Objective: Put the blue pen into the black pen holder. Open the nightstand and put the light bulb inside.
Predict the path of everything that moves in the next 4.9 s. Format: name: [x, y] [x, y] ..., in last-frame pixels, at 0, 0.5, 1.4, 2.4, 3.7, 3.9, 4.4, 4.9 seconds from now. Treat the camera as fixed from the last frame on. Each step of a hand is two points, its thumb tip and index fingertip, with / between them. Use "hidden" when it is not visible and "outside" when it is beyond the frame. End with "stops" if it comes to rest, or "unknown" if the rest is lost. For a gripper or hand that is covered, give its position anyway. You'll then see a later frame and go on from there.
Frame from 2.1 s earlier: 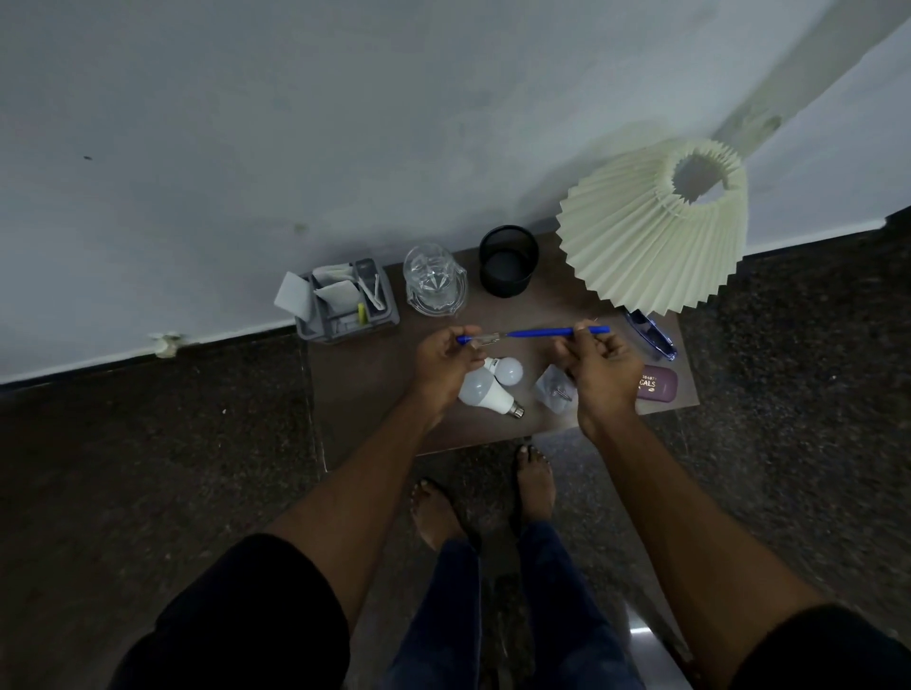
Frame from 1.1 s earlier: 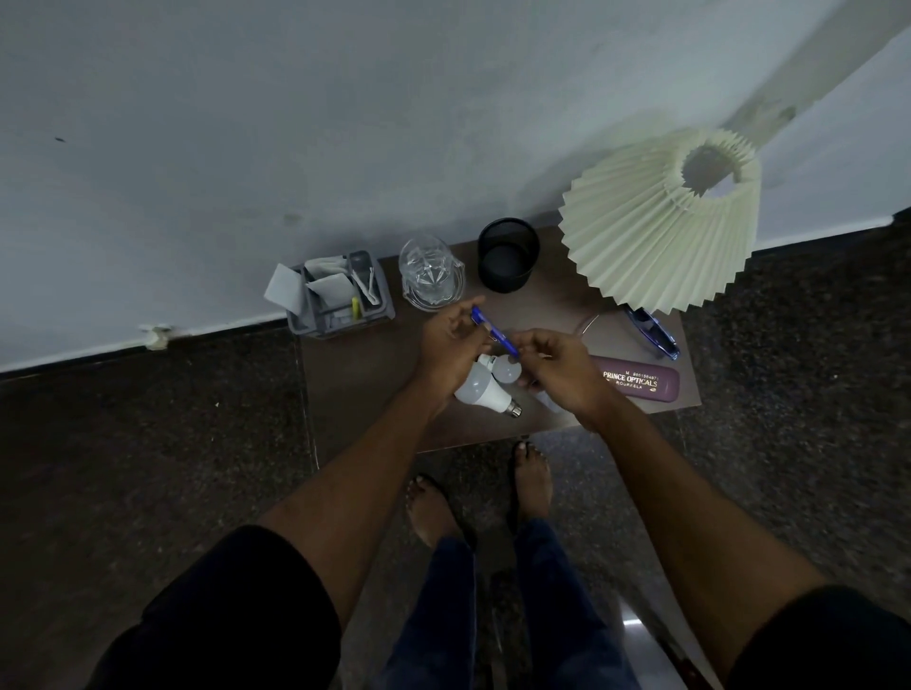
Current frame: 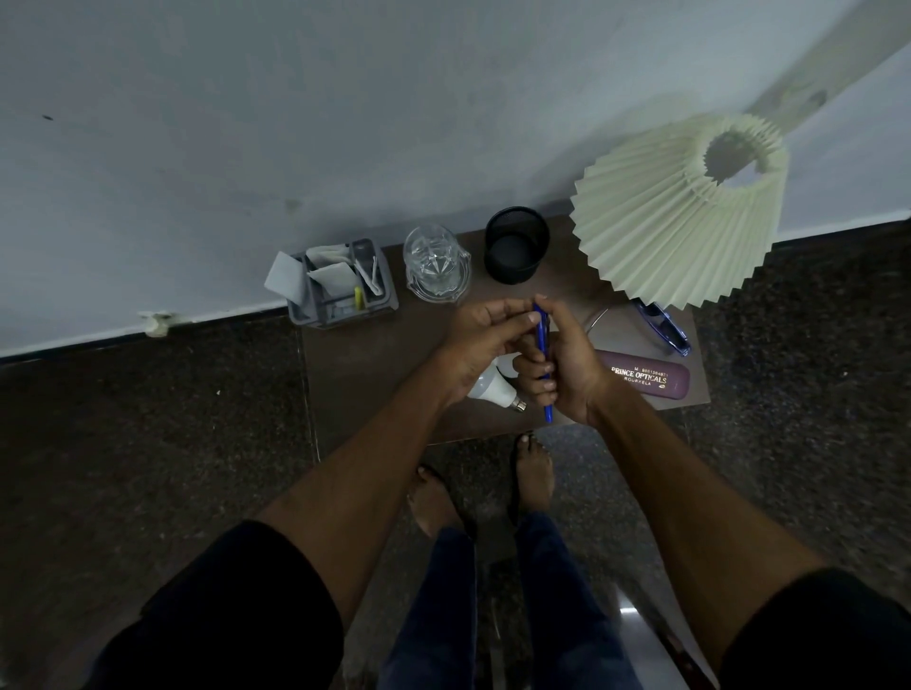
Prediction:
blue pen: [545, 363] [534, 332] [529, 218] [515, 234] [513, 223] stops
left hand: [534, 324]/[538, 316] [529, 285]/[534, 273] [517, 214]/[524, 189] [491, 264]/[491, 234] [466, 473]/[473, 470] [478, 486]/[487, 489] [480, 459]/[479, 454] [482, 433]/[491, 443]
right hand: [535, 298]/[544, 359] [544, 277]/[515, 307] [533, 215]/[531, 215] [520, 249]/[524, 244] [550, 441]/[542, 451] [559, 470]/[555, 480] [542, 452]/[538, 451] [534, 433]/[534, 437]

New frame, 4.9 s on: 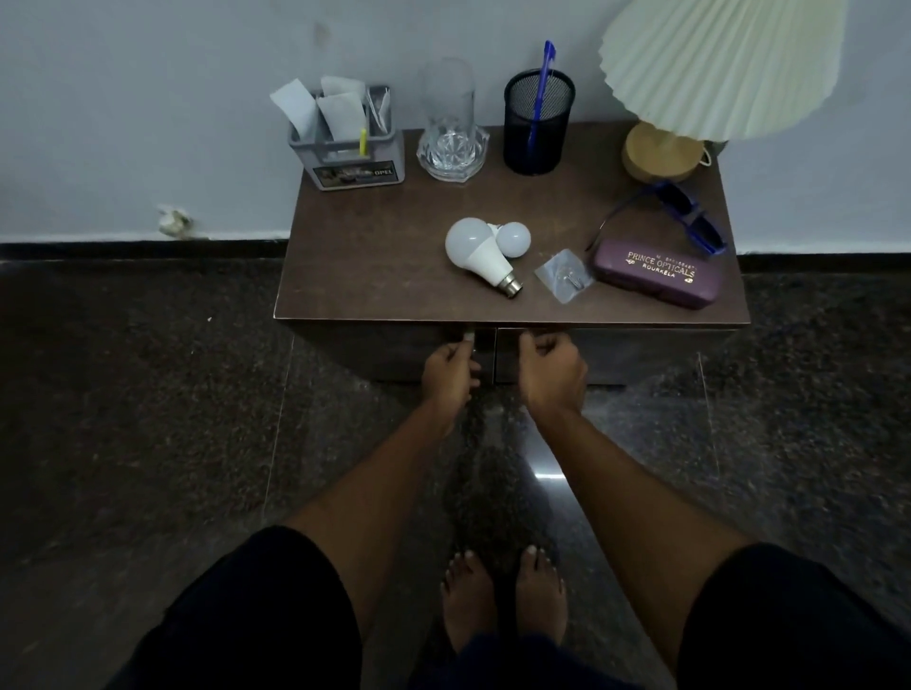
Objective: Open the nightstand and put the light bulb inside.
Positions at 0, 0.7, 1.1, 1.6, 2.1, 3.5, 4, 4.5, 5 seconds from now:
large white light bulb: [481, 255] [481, 255] [481, 255] [481, 255] [481, 255] [483, 253] [455, 287] [427, 388] [401, 338]
brown wooden nightstand door: [399, 351] [395, 370] [377, 398] [327, 401] [322, 400] [305, 368] stops
brown wooden nightstand door: [605, 354] [610, 396] [626, 455] [673, 464] [705, 454] [712, 425] stops
left hand: [466, 336]/[474, 351] [471, 373]/[466, 415] [433, 457]/[423, 463] [311, 531]/[283, 509] [277, 550]/[259, 518] [467, 262]/[433, 222] [438, 290]/[418, 268] [405, 401]/[384, 383] [393, 354]/[378, 339]
right hand: [527, 332]/[526, 347] [518, 374]/[538, 391] [555, 471]/[559, 477] [671, 540]/[663, 526] [724, 542]/[739, 515] [512, 307]/[527, 306] [499, 330]/[499, 318] [474, 409]/[478, 393] [427, 345]/[434, 341]

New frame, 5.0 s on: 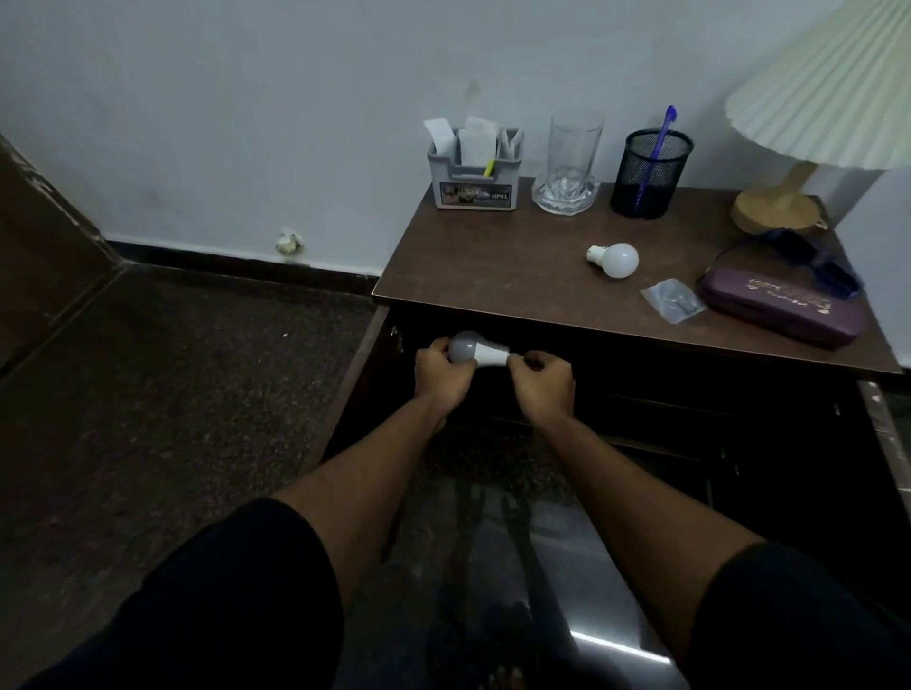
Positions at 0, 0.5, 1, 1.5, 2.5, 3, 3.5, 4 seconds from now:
small white light bulb: [615, 259] [615, 259] [615, 259] [615, 259] [612, 252] [552, 333] [527, 371] hidden
left hand: [474, 360]/[458, 347] [449, 338]/[444, 335] [469, 348]/[458, 350] [493, 363]/[487, 344] [592, 265]/[602, 247] [523, 336]/[527, 326] [511, 378]/[514, 372] [501, 336]/[490, 332]
right hand: [512, 355]/[518, 358] [496, 329]/[501, 329] [494, 327]/[495, 333] [510, 375]/[502, 364] [624, 255]/[634, 250] [566, 351]/[576, 321] [537, 376]/[542, 367] [518, 342]/[516, 338]

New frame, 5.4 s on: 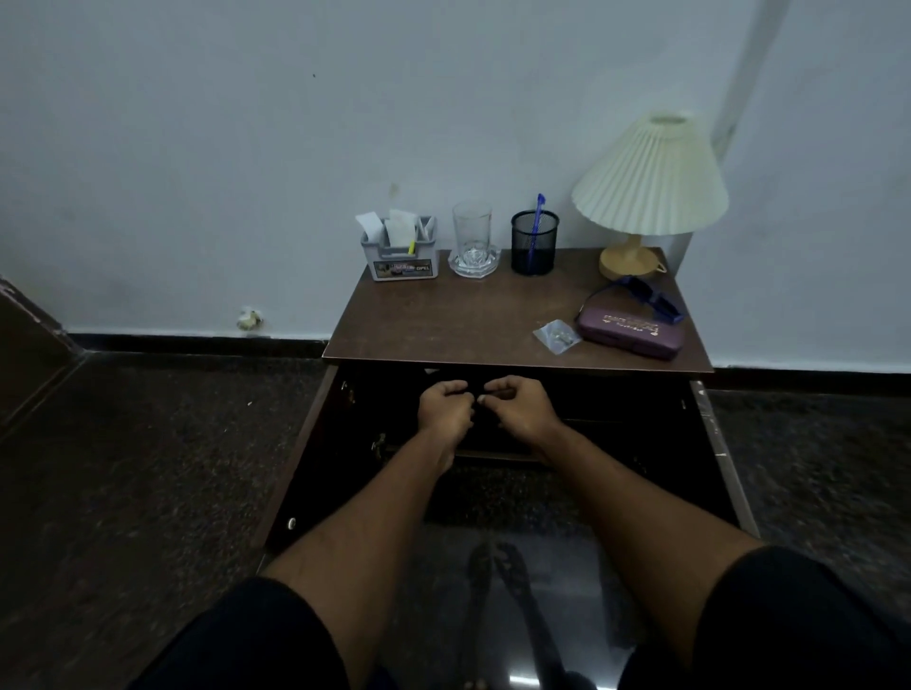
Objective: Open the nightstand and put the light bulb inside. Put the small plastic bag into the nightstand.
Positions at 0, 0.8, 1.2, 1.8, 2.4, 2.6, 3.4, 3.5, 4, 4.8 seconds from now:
small clear plastic bag: [557, 336] [549, 338] [553, 333] [546, 346] [530, 376] [516, 398] [488, 411] [484, 404] hidden hidden
left hand: [468, 397]/[468, 386] [535, 330]/[527, 320] [554, 325]/[544, 341] [535, 345]/[540, 346] [509, 376]/[517, 371] [495, 395]/[501, 393] [470, 413]/[469, 409] [471, 407]/[471, 404] [475, 397]/[464, 398] [499, 404]/[505, 397]
right hand: [481, 400]/[486, 393] [549, 348]/[555, 322] [562, 343]/[555, 338] [562, 357]/[556, 351] [557, 368]/[558, 372] [538, 393]/[542, 393] [506, 408]/[508, 408] [502, 402]/[503, 401] [498, 383]/[497, 387] [528, 397]/[524, 400]

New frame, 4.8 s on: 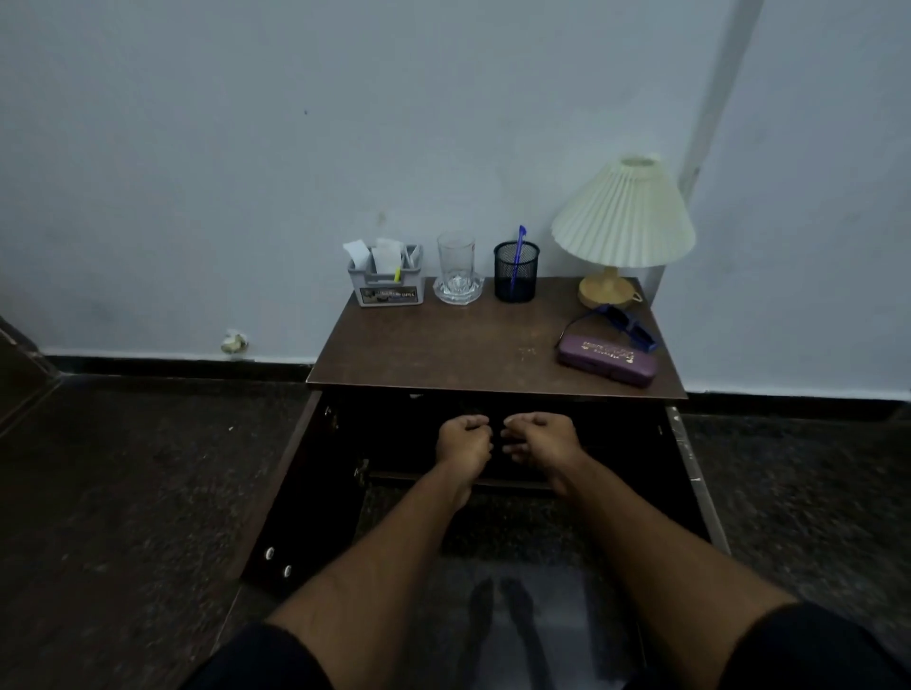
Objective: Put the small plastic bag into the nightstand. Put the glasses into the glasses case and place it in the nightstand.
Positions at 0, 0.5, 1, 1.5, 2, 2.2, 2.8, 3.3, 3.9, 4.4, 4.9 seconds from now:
purple glasses case: [606, 359] [606, 359] [597, 357] [591, 358] [542, 388] [508, 404] [505, 404] [511, 419] [512, 404] [508, 402] [490, 405]
blue-framed glasses: [623, 326] [623, 326] [623, 326] [623, 326] [623, 326] [623, 326] [623, 326] [623, 326] [612, 317] [614, 316] [598, 357]
left hand: [482, 430]/[488, 423] [540, 419]/[546, 409] [591, 377]/[565, 351] [596, 376]/[570, 347] [536, 409]/[509, 369] [504, 426]/[485, 382] [487, 439]/[459, 376] [495, 458]/[460, 396] [496, 437]/[464, 379] [492, 436]/[459, 378] [481, 444]/[438, 383]
right hand: [510, 423]/[505, 426] [592, 405]/[588, 410] [601, 371]/[611, 339] [600, 369]/[607, 348] [552, 412]/[551, 374] [519, 432]/[518, 391] [507, 380]/[513, 376] [537, 358]/[540, 366] [613, 329]/[618, 322] [627, 325]/[627, 318] [605, 348]/[601, 298]

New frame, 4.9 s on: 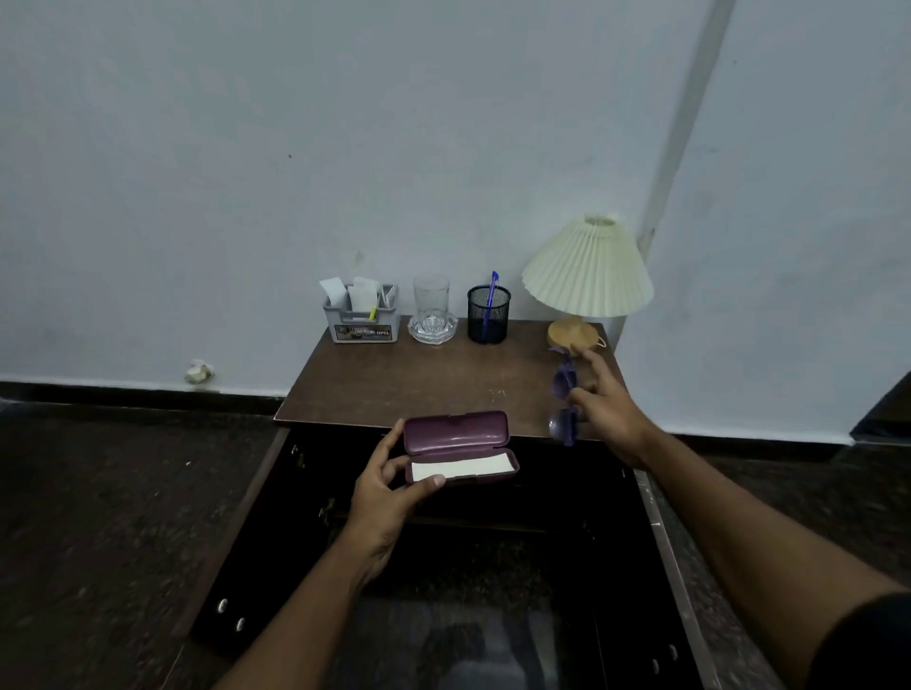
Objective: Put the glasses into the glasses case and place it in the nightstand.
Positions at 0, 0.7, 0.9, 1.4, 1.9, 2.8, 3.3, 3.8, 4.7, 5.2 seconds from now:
purple glasses case: [460, 447] [458, 457] [458, 457] [467, 460] [466, 458] [474, 466] [473, 468] [470, 468] [475, 483] [475, 477]
blue-framed glasses: [565, 401] [562, 409] [556, 413] [511, 444] [485, 460] [473, 458] [469, 487] [468, 489] hidden hidden
left hand: [450, 489]/[409, 425] [445, 500]/[407, 431] [446, 499]/[408, 430] [455, 500]/[419, 429] [458, 500]/[419, 429] [459, 507]/[424, 434] [455, 512]/[427, 439] [454, 512]/[426, 438] [453, 506]/[438, 461] [443, 477]/[429, 455]
right hand: [571, 394]/[567, 346] [575, 386]/[553, 382] [559, 397]/[562, 373] [498, 429]/[499, 410] [477, 426]/[469, 439] [481, 466]/[483, 450] [483, 483]/[480, 472] [493, 455]/[490, 448] [519, 467]/[511, 466] [508, 472]/[521, 458]

